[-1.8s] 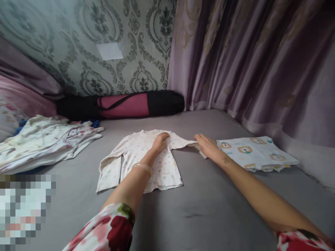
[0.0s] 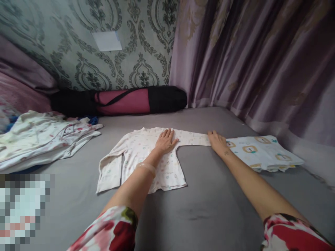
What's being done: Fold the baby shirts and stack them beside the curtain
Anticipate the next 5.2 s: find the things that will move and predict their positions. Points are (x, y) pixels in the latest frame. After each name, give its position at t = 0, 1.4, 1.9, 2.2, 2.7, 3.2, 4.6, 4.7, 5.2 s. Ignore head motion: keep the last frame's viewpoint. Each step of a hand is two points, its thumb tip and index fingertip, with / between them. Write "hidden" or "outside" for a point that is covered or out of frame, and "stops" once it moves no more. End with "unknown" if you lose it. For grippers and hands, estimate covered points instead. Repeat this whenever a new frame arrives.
left hand: (178, 140)/(174, 131) (110, 166)/(105, 169) (75, 168)/(86, 162) (77, 155)/(78, 156) (73, 147)/(69, 146) (74, 151)/(70, 148) (105, 158)/(103, 160) (113, 166)/(110, 171) (128, 198)/(128, 189)
right hand: (214, 137)/(209, 136) (127, 141)/(127, 138) (124, 145)/(127, 137) (124, 145)/(127, 137) (126, 140)/(127, 135) (124, 142)/(128, 134) (169, 150)/(167, 153) (178, 160)/(177, 164) (183, 185)/(181, 180)

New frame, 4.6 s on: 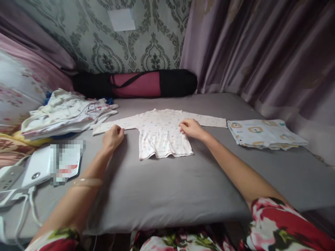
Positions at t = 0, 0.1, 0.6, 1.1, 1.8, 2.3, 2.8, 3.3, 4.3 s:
left hand: (124, 130)/(122, 132) (132, 136)/(129, 140) (146, 158)/(145, 153) (144, 157)/(146, 158) (140, 152)/(141, 146) (134, 153)/(140, 157) (133, 146)/(135, 148) (142, 130)/(140, 132) (196, 151)/(194, 151)
right hand: (180, 126)/(177, 129) (187, 134)/(186, 138) (191, 154)/(189, 150) (192, 148)/(186, 148) (193, 146)/(186, 145) (195, 149)/(187, 152) (197, 147)/(192, 150) (190, 125)/(187, 125) (190, 124)/(186, 125)

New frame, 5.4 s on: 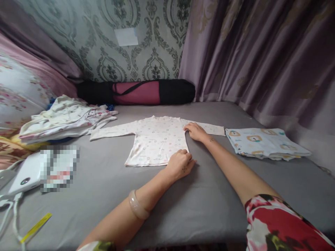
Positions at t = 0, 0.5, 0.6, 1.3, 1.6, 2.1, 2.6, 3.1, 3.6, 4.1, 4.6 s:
left hand: (195, 161)/(189, 163) (176, 146)/(174, 153) (160, 139)/(160, 144) (133, 143)/(131, 144) (128, 141)/(127, 144) (146, 135)/(147, 134) (152, 142)/(154, 137) (154, 142)/(155, 139) (148, 149)/(148, 140) (145, 142)/(144, 145) (153, 123)/(151, 120)
right hand: (190, 130)/(183, 131) (171, 138)/(174, 130) (170, 138)/(174, 130) (141, 141)/(146, 132) (124, 160)/(132, 145) (159, 129)/(159, 123) (157, 152)/(156, 140) (161, 159)/(152, 156) (173, 150)/(173, 140) (179, 144)/(179, 146) (166, 127)/(173, 121)

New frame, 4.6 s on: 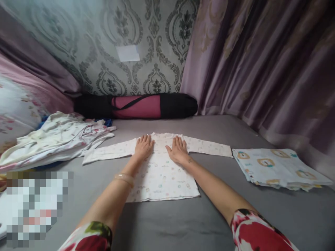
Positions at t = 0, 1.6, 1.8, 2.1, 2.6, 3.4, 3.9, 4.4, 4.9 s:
left hand: (153, 142)/(151, 137) (186, 149)/(184, 139) (187, 151)/(184, 138) (188, 152)/(185, 138) (181, 143)/(177, 135) (153, 133)/(157, 139) (151, 141)/(153, 135) (149, 141)/(147, 137) (151, 142)/(153, 138)
right hand: (167, 146)/(175, 138) (222, 140)/(223, 137) (224, 134)/(226, 131) (216, 127)/(219, 125) (206, 127)/(207, 124) (149, 152)/(150, 144) (172, 141)/(177, 135) (173, 143)/(179, 136) (170, 141)/(175, 133)

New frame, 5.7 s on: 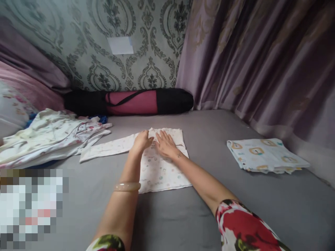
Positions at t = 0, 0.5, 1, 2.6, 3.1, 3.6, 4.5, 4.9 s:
left hand: (152, 138)/(151, 134) (127, 140)/(127, 137) (109, 140)/(110, 139) unknown
right hand: (155, 142)/(158, 134) (146, 144)/(148, 136) (136, 142)/(141, 136) (157, 134)/(163, 128) (170, 132)/(176, 127) (144, 140)/(145, 132) (148, 134)/(145, 133) (166, 131)/(154, 132)

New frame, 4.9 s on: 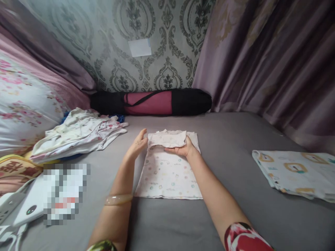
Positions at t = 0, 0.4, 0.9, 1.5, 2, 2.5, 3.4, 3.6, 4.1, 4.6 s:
left hand: (152, 138)/(149, 129) (152, 150)/(153, 142) (149, 151)/(150, 146) (147, 154)/(150, 151) (148, 154)/(149, 151) (150, 154)/(149, 152) (141, 142)/(139, 145) (139, 139)/(138, 143) (138, 140)/(137, 143) (144, 140)/(143, 144)
right hand: (180, 134)/(167, 134) (191, 125)/(179, 131) (186, 141)/(185, 139) (189, 139)/(187, 136) (174, 139)/(178, 132) (158, 142)/(159, 134) (143, 143)/(148, 135) (144, 142)/(148, 135) (143, 142)/(146, 135) (157, 136)/(162, 131)

